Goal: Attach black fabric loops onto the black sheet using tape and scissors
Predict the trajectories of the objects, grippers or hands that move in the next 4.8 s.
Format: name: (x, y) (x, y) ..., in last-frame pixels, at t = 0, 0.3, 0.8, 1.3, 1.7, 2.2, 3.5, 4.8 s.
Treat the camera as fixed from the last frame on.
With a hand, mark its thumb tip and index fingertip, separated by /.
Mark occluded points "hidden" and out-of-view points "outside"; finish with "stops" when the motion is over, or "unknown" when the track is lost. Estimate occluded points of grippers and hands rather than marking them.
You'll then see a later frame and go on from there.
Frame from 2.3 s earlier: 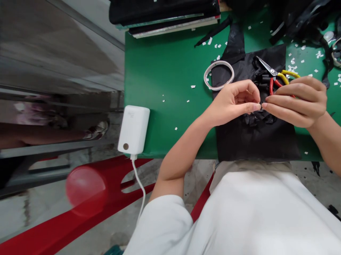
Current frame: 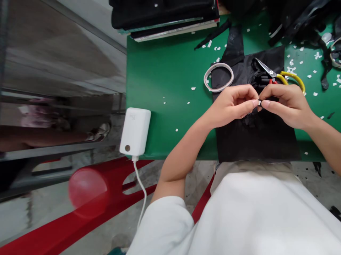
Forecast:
small black fabric loop: (260, 103) (259, 103) (261, 102) (260, 103) (260, 103) (261, 102) (259, 95) (262, 98)
left hand: (273, 107)/(257, 107) (272, 105)/(255, 106) (258, 102)/(256, 108) (257, 102)/(257, 109) (258, 102)/(257, 110) (260, 101)/(256, 108) (254, 96)/(255, 100) (261, 97)/(256, 103)
right hand: (258, 106)/(262, 111) (255, 108)/(261, 111) (258, 103)/(263, 109) (256, 105)/(263, 110) (257, 106)/(263, 110) (258, 105)/(263, 110) (260, 97)/(261, 103) (260, 103)/(262, 100)

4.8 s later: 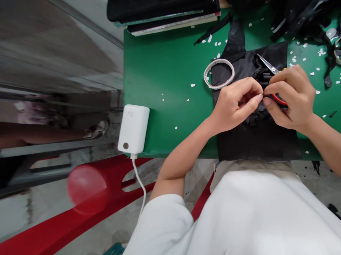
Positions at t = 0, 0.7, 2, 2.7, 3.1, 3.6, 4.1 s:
left hand: (263, 94)/(258, 101) (265, 97)/(259, 104) (267, 100)/(254, 107) (264, 96)/(260, 97) (262, 97)/(261, 101) (262, 99)/(260, 105) (261, 99)/(260, 107)
right hand: (262, 100)/(264, 97) (264, 100)/(264, 104) (262, 100)/(266, 104) (263, 98)/(267, 103) (262, 96)/(270, 102) (265, 99)/(270, 105) (265, 100)/(270, 106)

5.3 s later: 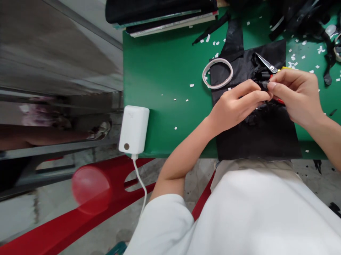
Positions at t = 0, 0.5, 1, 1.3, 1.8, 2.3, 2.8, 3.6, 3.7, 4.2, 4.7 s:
small black fabric loop: (265, 86) (265, 85) (266, 86) (265, 92) (265, 92) (265, 91) (264, 93) (269, 84) (267, 83) hidden hidden
left hand: (262, 100)/(270, 102) (263, 108)/(269, 110) (267, 99)/(264, 100) (266, 92)/(260, 98) (265, 92)/(260, 93) (264, 91)/(259, 92) (267, 94)/(258, 97) (263, 94)/(260, 86) (260, 87)/(254, 81) (241, 71)/(238, 72) (242, 88)/(244, 90)
right hand: (267, 87)/(268, 91) (261, 87)/(268, 91) (261, 83)/(269, 91) (263, 88)/(266, 96) (263, 89)/(264, 96) (264, 93)/(263, 99) (255, 105)/(263, 102) (273, 77)/(280, 93) (274, 76)/(276, 90) (259, 90)/(256, 90) (256, 99)/(247, 98)

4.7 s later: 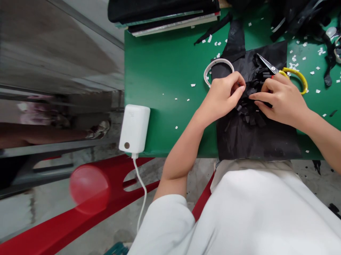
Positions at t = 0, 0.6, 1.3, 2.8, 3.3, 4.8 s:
left hand: (243, 88)/(245, 90) (244, 93)/(250, 83) (241, 86)/(249, 85) (247, 75)/(246, 80) (245, 85)/(249, 88) (247, 82)/(242, 88)
right hand: (256, 100)/(248, 98) (257, 96)/(256, 91) (264, 85)/(265, 85) (256, 105)/(252, 102) (253, 117)/(256, 117) (258, 113)/(267, 109)

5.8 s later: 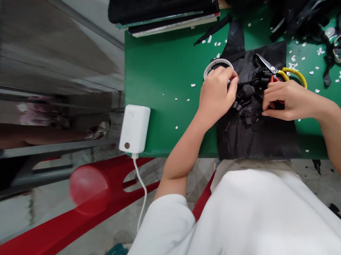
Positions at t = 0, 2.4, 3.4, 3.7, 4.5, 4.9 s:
small black fabric strip: hidden (255, 97) (296, 140) (284, 132) (272, 123) (278, 118)
left hand: (241, 77)/(238, 83) (263, 104)/(255, 94) (284, 133)/(282, 134) (278, 123)/(272, 125) (265, 118)/(258, 120) (270, 129)/(267, 126)

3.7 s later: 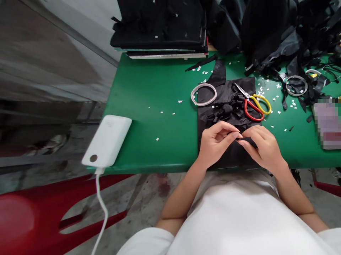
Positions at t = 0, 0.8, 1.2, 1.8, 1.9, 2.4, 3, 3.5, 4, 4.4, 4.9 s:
red and yellow handled scissors: (251, 100) (251, 100) (251, 100) (251, 100) (251, 100) (251, 100) (251, 100) (251, 100) (250, 99) (250, 99) (259, 87)
small black fabric strip: (240, 138) (235, 133) (240, 129) (239, 130) (239, 130) (239, 130) (241, 136) (241, 130) (234, 130) stops
left hand: (241, 133)/(238, 135) (234, 130)/(230, 132) (239, 140)/(237, 137) (239, 138)/(234, 142) (239, 139)/(233, 144) (239, 151)/(237, 157) (239, 143)/(243, 135) (234, 132)/(232, 133) (205, 88)/(207, 86) (202, 96)/(208, 100) (205, 96)/(212, 87)
right hand: (241, 141)/(241, 141) (237, 140)/(241, 147) (244, 138)/(249, 148) (256, 129)/(253, 137) (257, 128)/(254, 135) (243, 131)/(247, 140) (242, 135)/(244, 141) (248, 131)/(246, 133) (254, 108)/(257, 102) (252, 108)/(255, 99) (256, 98)/(260, 93)

